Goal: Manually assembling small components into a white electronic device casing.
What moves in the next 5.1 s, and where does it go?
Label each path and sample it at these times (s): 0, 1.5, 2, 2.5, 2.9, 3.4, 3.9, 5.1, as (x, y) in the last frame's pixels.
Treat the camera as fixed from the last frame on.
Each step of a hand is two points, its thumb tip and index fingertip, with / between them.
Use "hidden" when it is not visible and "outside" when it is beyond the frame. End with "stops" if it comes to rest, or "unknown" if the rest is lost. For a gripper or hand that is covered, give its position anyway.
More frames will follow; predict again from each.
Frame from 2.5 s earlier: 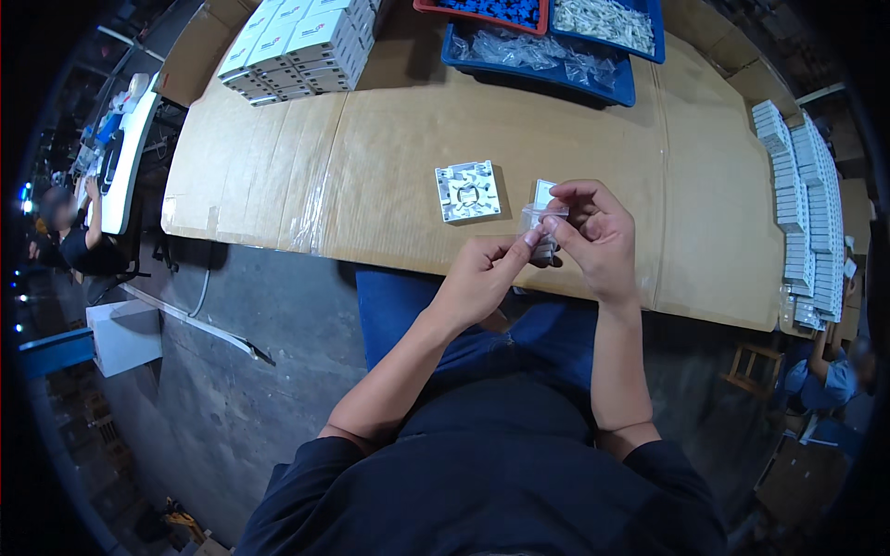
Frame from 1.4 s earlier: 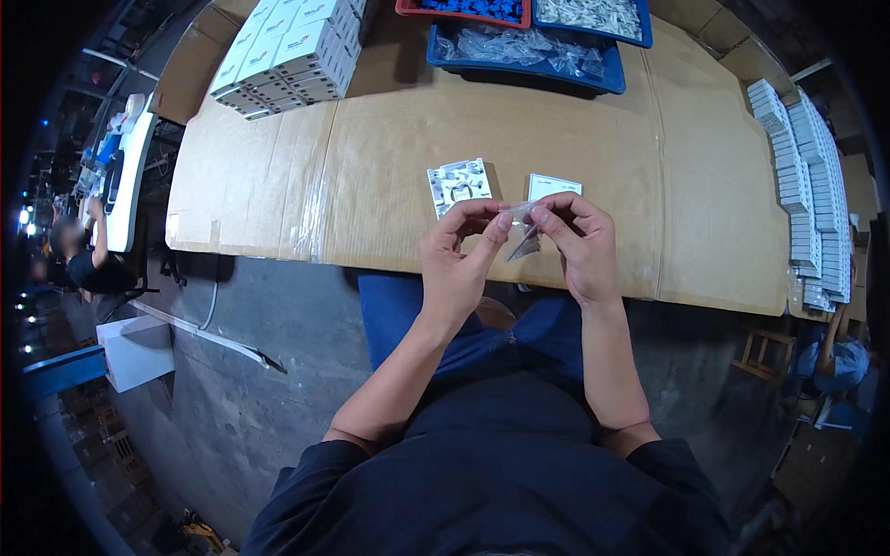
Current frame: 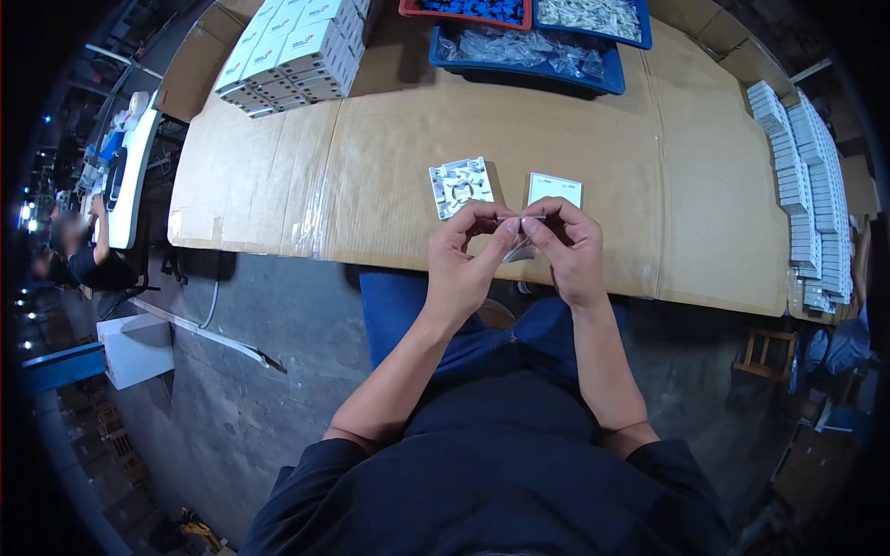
small clear plastic bag of parts: (519, 238) (510, 231) (512, 231) (510, 222) (509, 213) (515, 222) (505, 222) (482, 209)
left hand: (513, 227)/(510, 216) (494, 228)/(493, 218) (495, 223)/(491, 208) (502, 232)/(495, 207) (489, 218)/(486, 202) (496, 227)/(499, 219) (504, 234)/(497, 206) (473, 221)/(472, 206)
right hand: (529, 221)/(527, 215) (530, 236)/(530, 222) (527, 234)/(527, 217) (529, 230)/(529, 213) (530, 228)/(529, 210) (533, 227)/(530, 204) (526, 228)/(523, 205) (504, 212)/(500, 198)

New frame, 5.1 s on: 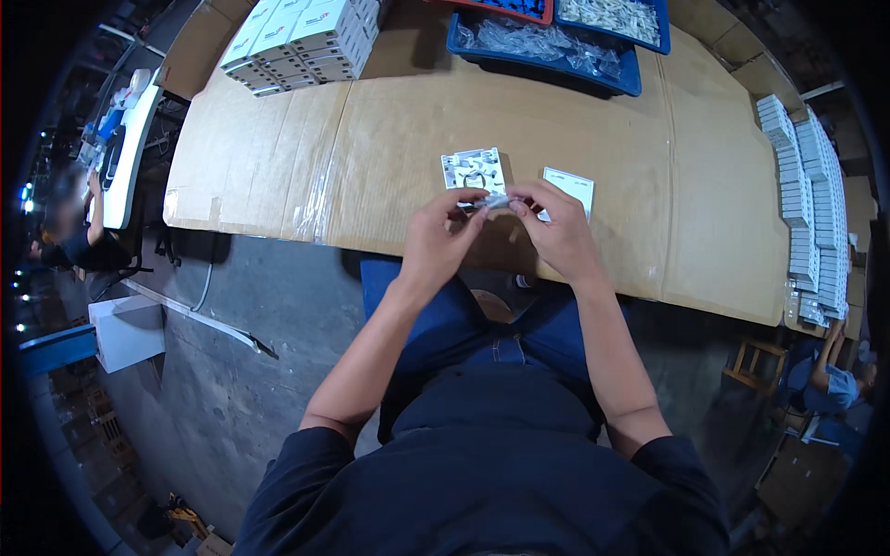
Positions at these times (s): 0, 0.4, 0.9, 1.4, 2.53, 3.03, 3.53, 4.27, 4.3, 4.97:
small clear plastic bag of parts: (494, 202) (472, 184) (478, 190) stops
small blue connector: hidden hidden hidden hidden hidden hidden outside outside outside (573, 123)
left hand: (483, 213)/(483, 197) (457, 192)/(454, 176) (475, 216)/(462, 194) (467, 222)/(468, 193) (483, 217)/(450, 162) (485, 221)/(453, 174) (486, 218)/(454, 171) (479, 218)/(452, 165) (479, 219)/(452, 166) (479, 219)/(454, 157)
right hand: (516, 206)/(512, 191) (492, 182)/(495, 177) (500, 190)/(502, 191) (508, 191)/(508, 188) outside outside outside outside outside (585, 134)/(581, 115)

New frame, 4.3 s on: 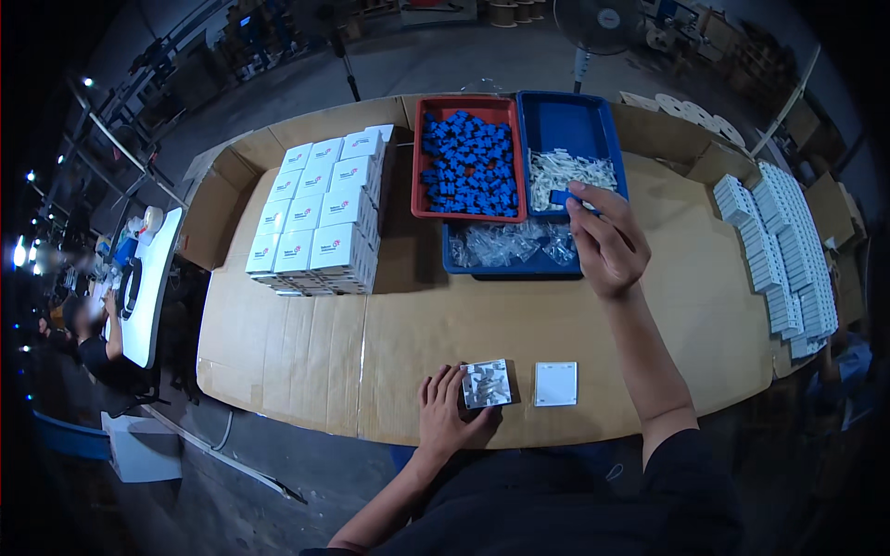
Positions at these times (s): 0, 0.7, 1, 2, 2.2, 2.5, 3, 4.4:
small clear plastic bag of parts: (487, 389) (487, 389) (487, 389) (487, 389) (487, 389) (487, 389) (479, 386) (521, 425)
white square casing base: (485, 384) (485, 384) (485, 384) (485, 385) (488, 387) (487, 384) (477, 385) (521, 433)
white square casing lid with logo: (556, 384) (556, 384) (556, 384) (556, 384) (556, 384) (554, 387) (559, 384) (521, 427)
small blue connector: (563, 197) (554, 333) (520, 364) (474, 373) (474, 375) (477, 364) (471, 363) (542, 441)
left hand: (489, 408)/(462, 370) (489, 408)/(463, 366) (491, 408)/(460, 363) (495, 405)/(465, 363) (491, 406)/(464, 364) (488, 404)/(452, 365) (493, 401)/(447, 368) (488, 412)/(531, 404)
right hand: (569, 211)/(573, 203) (564, 336)/(559, 317) (520, 371)/(524, 349) (480, 386)/(479, 368) (485, 385)/(482, 362) (555, 402)/(551, 367) (572, 372)/(575, 361) (535, 420)/(513, 404)

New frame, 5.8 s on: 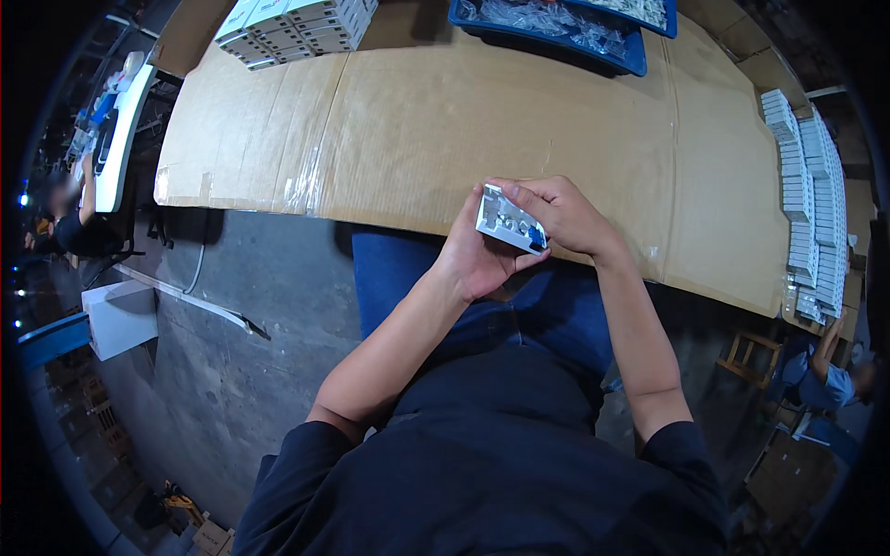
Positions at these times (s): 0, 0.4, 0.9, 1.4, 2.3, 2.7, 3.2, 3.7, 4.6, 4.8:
white square casing base: (510, 222) (509, 223) (499, 226) (509, 224) (515, 213) (524, 220) (518, 229) (521, 224) (520, 230) (531, 221)
white square casing lid with logo: (517, 199) (515, 203) (502, 217) (520, 222) (524, 219) (528, 230) (523, 236) (525, 235) (522, 234) (533, 226)
left hand: (477, 185)/(525, 192) (479, 187)/(524, 192) (460, 186)/(510, 189) (508, 195)/(534, 205) (519, 228)/(523, 181) (537, 257)/(530, 194) (526, 243)/(527, 207) (529, 253)/(526, 209) (525, 257)/(528, 215) (525, 248)/(521, 199)
right hand: (505, 190)/(490, 193) (503, 192)/(488, 192) (491, 231)/(480, 191) (524, 253)/(527, 188) (532, 245)/(537, 200) (541, 244)/(550, 206) (544, 244)/(549, 207) (537, 257)/(543, 216) (533, 253)/(542, 218) (542, 247)/(550, 209)

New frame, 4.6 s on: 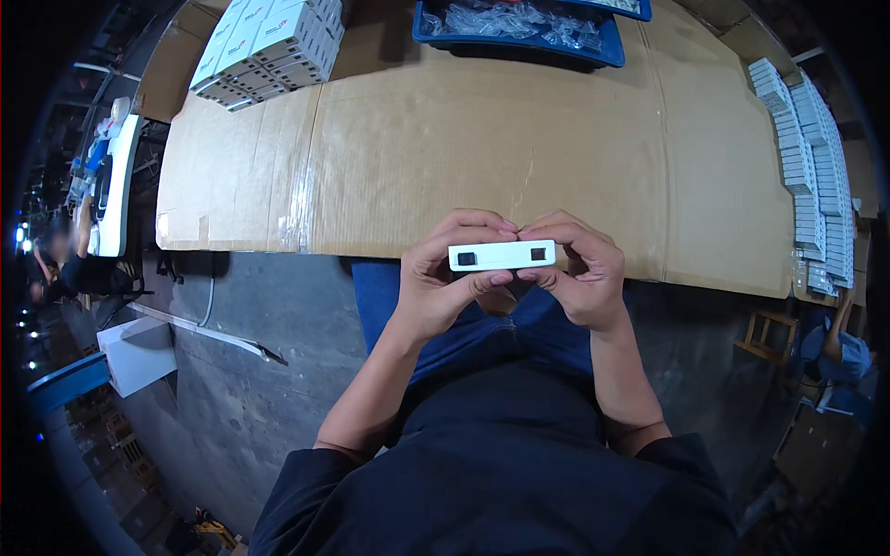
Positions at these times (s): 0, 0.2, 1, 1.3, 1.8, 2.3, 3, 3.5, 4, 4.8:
white square casing base: (502, 256) (512, 246) (488, 239) (506, 238) (523, 241) (522, 277) (530, 240) (543, 191) (506, 177) (633, 189)
white square casing lid with logo: (502, 263) (513, 254) (491, 247) (507, 247) (521, 251) (521, 288) (534, 250) (551, 191) (501, 167) (634, 188)
left hand: (511, 283)/(509, 240) (509, 275)/(500, 224) (499, 256)/(492, 215) (501, 264)/(490, 228) (511, 261)/(491, 216) (511, 299)/(504, 264) (523, 265)/(518, 233) (520, 205)/(515, 164) (500, 188)/(478, 176) (499, 240)/(499, 222)
right hand: (519, 278)/(523, 241) (527, 271)/(531, 231) (517, 253)/(517, 212) (528, 257)/(531, 224) (531, 268)/(539, 237) (536, 307)/(541, 283) (549, 265)/(552, 228) (574, 200)/(546, 192) (560, 198)/(556, 174) (632, 208)/(636, 192)

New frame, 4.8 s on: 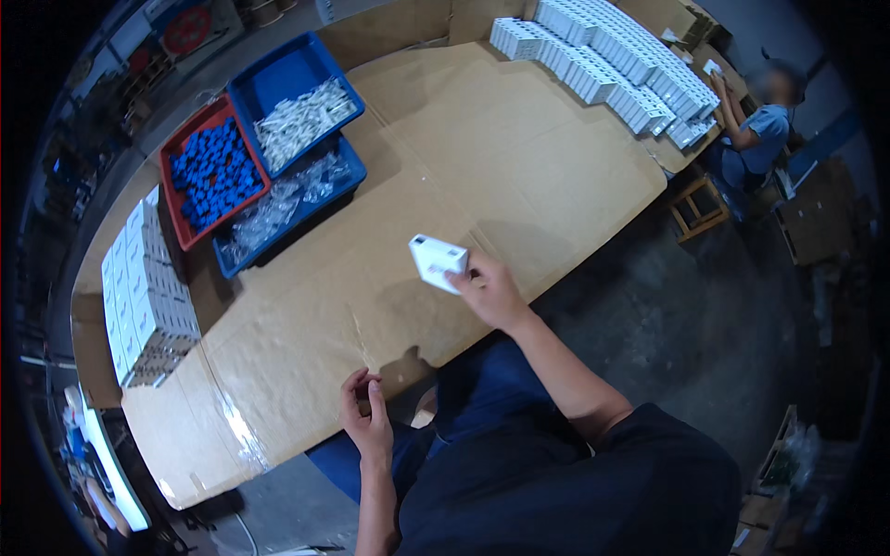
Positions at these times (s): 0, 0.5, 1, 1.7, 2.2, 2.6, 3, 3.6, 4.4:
white square casing base: (439, 264) (639, 169) (670, 149) (667, 136) hidden hidden hidden hidden hidden
white square casing lid with logo: (439, 263) (639, 169) (670, 149) (667, 136) hidden hidden hidden hidden hidden
left hand: (374, 384)/(365, 371) (394, 348)/(395, 340) (394, 353)/(395, 347) (397, 356)/(398, 350) (402, 348)/(401, 342) (409, 343)/(405, 337) (411, 346)/(407, 339) (241, 406)/(234, 399) (240, 410)/(223, 407)
right hand: (449, 279)/(444, 263) (644, 175)/(645, 172) (669, 146)/(675, 148) (664, 134)/(669, 132) (658, 137)/(664, 138) (599, 179)/(602, 164) (507, 219)/(499, 212) (298, 331)/(298, 319) (135, 188)/(145, 186)

